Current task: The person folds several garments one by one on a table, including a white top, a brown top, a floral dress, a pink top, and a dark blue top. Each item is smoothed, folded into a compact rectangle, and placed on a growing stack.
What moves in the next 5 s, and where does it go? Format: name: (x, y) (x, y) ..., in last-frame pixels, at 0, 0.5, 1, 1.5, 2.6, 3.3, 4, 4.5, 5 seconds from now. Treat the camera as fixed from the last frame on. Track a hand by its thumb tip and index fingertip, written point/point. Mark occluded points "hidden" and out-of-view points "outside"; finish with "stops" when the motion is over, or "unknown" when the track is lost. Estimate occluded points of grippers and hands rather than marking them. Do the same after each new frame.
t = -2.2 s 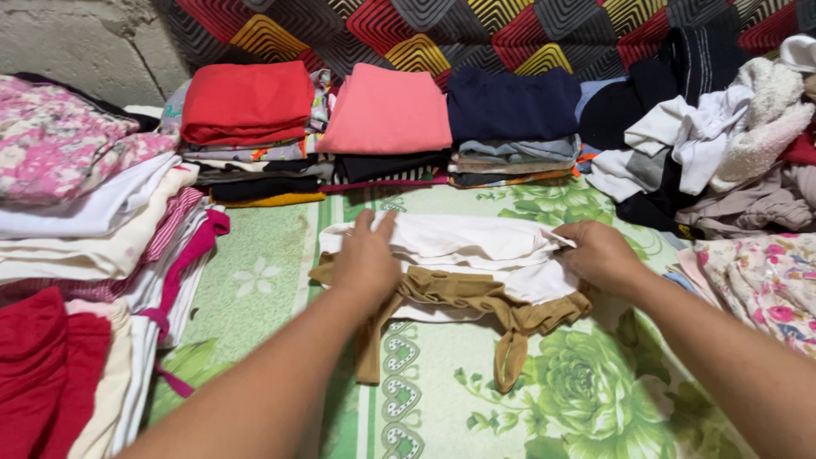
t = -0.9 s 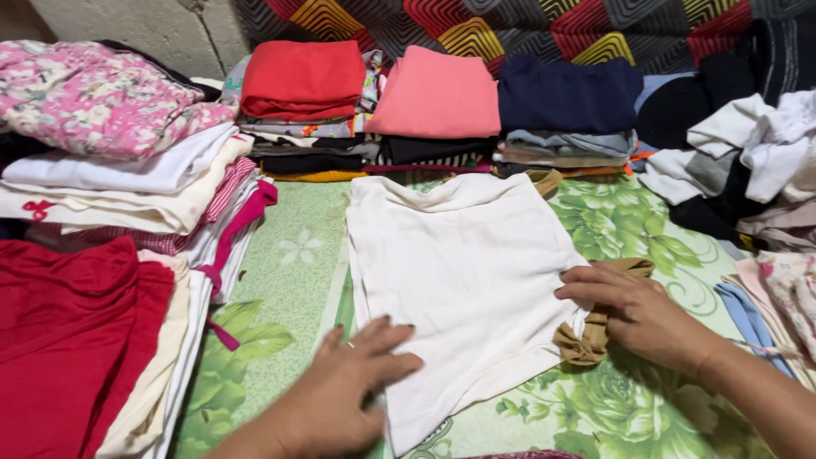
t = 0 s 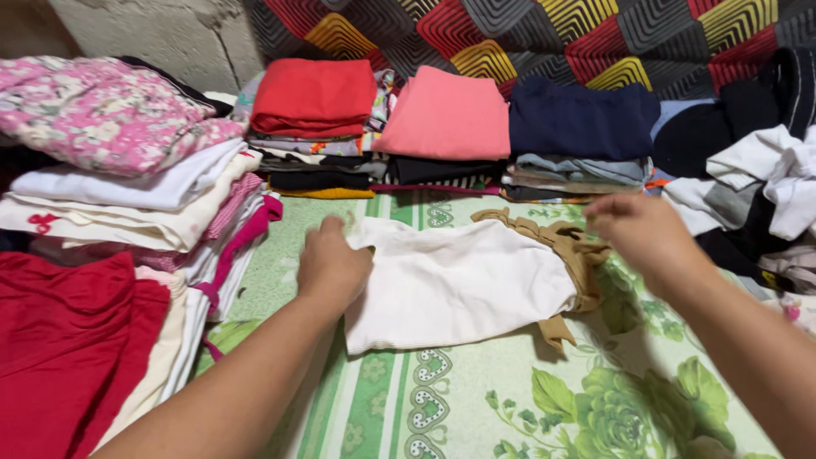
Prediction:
white top with brown ruffles and straps: (465, 280) (467, 289) (445, 318) (502, 193) (438, 314) (470, 287) (479, 284) (460, 293) (513, 257)
left hand: (365, 255)/(339, 229) (474, 275)/(461, 254) (429, 253)/(433, 201) (447, 164)/(459, 108) (335, 299)/(327, 287) (347, 335)/(362, 336) (404, 259)/(389, 227) (453, 257)/(442, 243) (456, 186)/(475, 160)
right hand: (588, 225)/(581, 218) (505, 301)/(502, 313) (539, 253)/(561, 282) (672, 180)/(649, 177) (494, 273)/(481, 232) (666, 328)/(652, 316) (583, 303)/(586, 289) (497, 298)/(510, 318) (636, 194)/(616, 200)

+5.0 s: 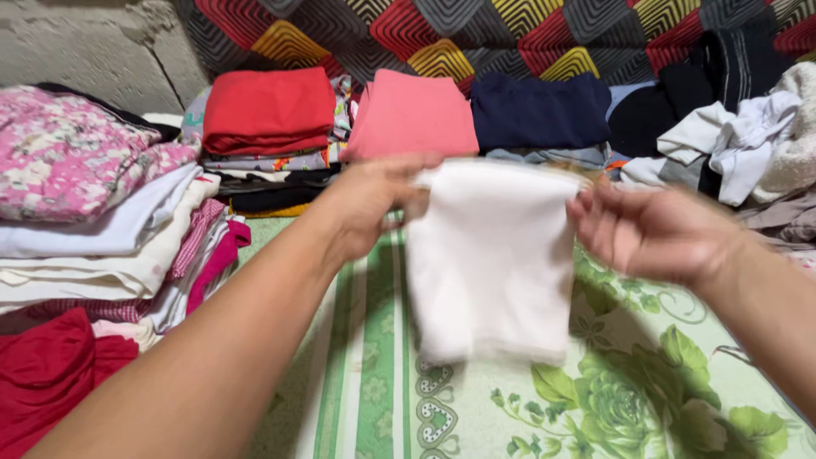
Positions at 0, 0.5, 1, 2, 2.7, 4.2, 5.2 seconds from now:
white top with brown ruffles and straps: (491, 255) (486, 298) (487, 314) (483, 318) (475, 318) outside outside
left hand: (428, 191)/(442, 162) (418, 360)/(428, 350) (393, 315)/(385, 289) (367, 300)/(377, 314) (417, 339)/(414, 328) outside/(799, 264) outside
right hand: (599, 180)/(582, 188) (585, 327)/(569, 335) (608, 293)/(603, 275) (600, 285)/(588, 286) (535, 317)/(531, 306) outside outside

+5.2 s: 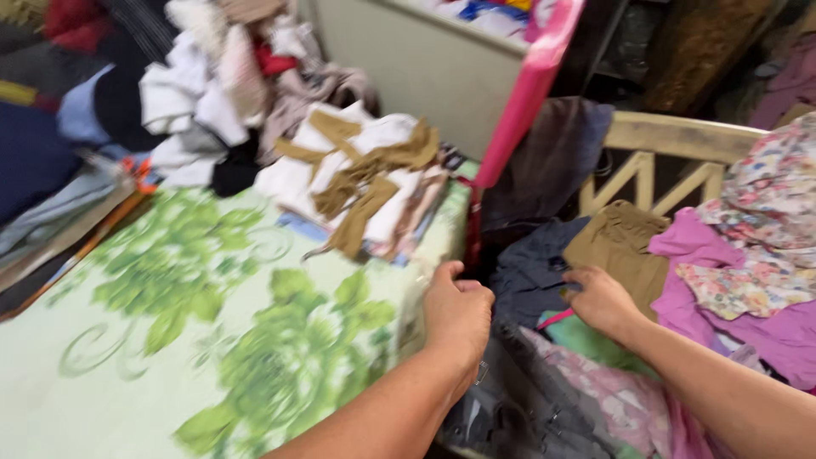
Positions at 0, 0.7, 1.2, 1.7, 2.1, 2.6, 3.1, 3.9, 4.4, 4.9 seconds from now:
brown ribbed garment: (621, 252) (641, 257) (625, 237) (73, 361) (179, 452) outside outside outside outside outside
left hand: (484, 295)/(460, 261) (595, 224)/(576, 206) (553, 188)/(550, 219) (60, 341)/(159, 292) outside outside unknown
right hand: (566, 294)/(565, 277) (602, 297)/(589, 283) (628, 204)/(616, 202) outside (241, 380)/(229, 352) (191, 438)/(154, 417) (203, 168)/(182, 155) (152, 310)/(119, 283) (139, 408)/(143, 408) (152, 415)/(146, 411)

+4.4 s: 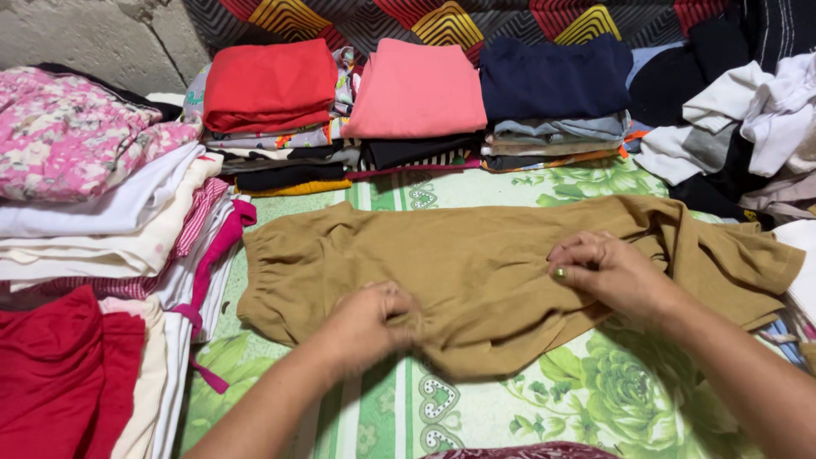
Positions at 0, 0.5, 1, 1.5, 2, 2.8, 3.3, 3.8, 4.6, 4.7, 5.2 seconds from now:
brown ribbed garment: (497, 280) (498, 282) (498, 274) (494, 275) (476, 274) (470, 238) (455, 256) (451, 259) (508, 279) (523, 270) (513, 293)
left hand: (417, 339)/(420, 321) (415, 333)/(419, 337) (366, 328)/(392, 299) (286, 336)/(301, 316) (325, 346)/(342, 296) (260, 260)/(288, 240) (319, 283)/(329, 276) (307, 289)/(308, 281) (277, 264)/(290, 260) (297, 272)/(309, 261) (348, 410)/(364, 360)
right hand: (556, 278)/(551, 279) (560, 289)/(554, 283) (570, 290)/(559, 253) (742, 202)/(716, 175) (691, 215)/(691, 209) (676, 179)/(662, 171) (632, 289)/(633, 280) (669, 275)/(681, 274) (729, 210)/(723, 192) (757, 180)/(745, 169) (758, 198)/(730, 207)

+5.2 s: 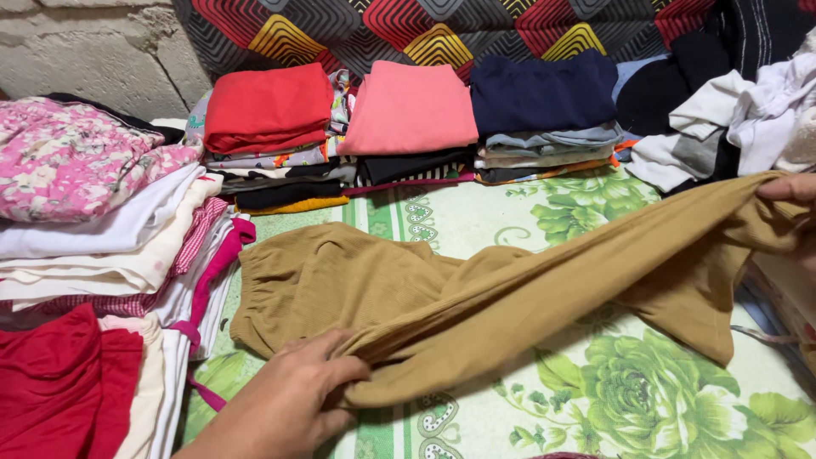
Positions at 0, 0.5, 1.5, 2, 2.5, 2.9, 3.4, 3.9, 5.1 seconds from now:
brown ribbed garment: (510, 300) (446, 272) (465, 279) (462, 282) (467, 253) (458, 280) (464, 289) (477, 280) (448, 250)
left hand: (346, 418)/(362, 368) (195, 197)/(237, 178) (400, 269)/(396, 264) (377, 313)/(390, 263) (318, 185)/(342, 164) (269, 268)/(296, 250) (289, 314)/(316, 288) (332, 257)/(328, 225) (250, 186)/(257, 172)
right hand: (754, 200)/(727, 210) (728, 174)/(720, 174) (679, 175)/(682, 176) (653, 242)/(649, 247) (703, 146)/(710, 144) (712, 305)/(696, 290) (689, 334)/(687, 334) (688, 211)/(682, 199) (678, 186)/(674, 170)

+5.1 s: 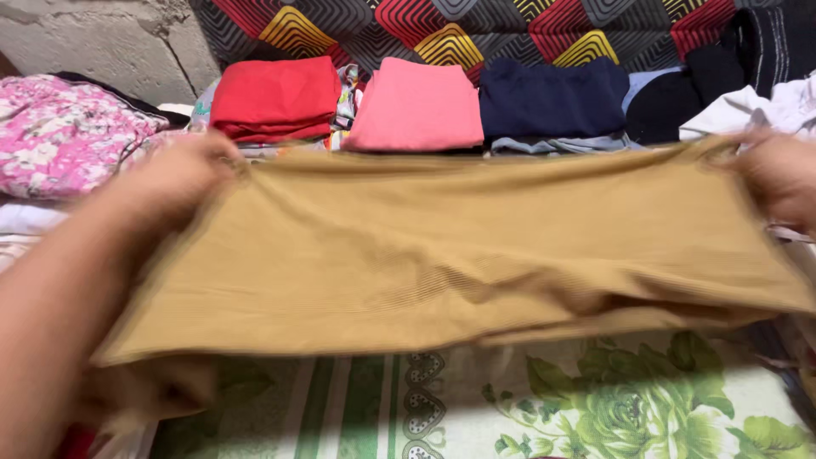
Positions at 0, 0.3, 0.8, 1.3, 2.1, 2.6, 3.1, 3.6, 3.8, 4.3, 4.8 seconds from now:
brown ribbed garment: (446, 252) (470, 278) (454, 278) (459, 281) (499, 271) (448, 266) (541, 263) (495, 283) (509, 274) (540, 267) (537, 268)
left hand: (245, 181)/(253, 167) (301, 269)/(301, 239) (240, 338)/(252, 333) (289, 348)/(315, 332) (305, 344)/(291, 281) (185, 240)/(213, 240) (401, 226)/(383, 208) (339, 294)/(342, 275) (346, 268)/(352, 271) (417, 271)/(376, 243) (429, 275)/(390, 242)
right hand: (689, 194)/(686, 177) (685, 242)/(686, 221) (689, 289)/(691, 265) (688, 281)/(680, 260) (709, 199)/(736, 185) (484, 308)/(474, 272) (586, 210)/(534, 222) (464, 260)/(449, 244) (498, 245)/(474, 221) (659, 223)/(651, 210) (578, 231)/(580, 196)

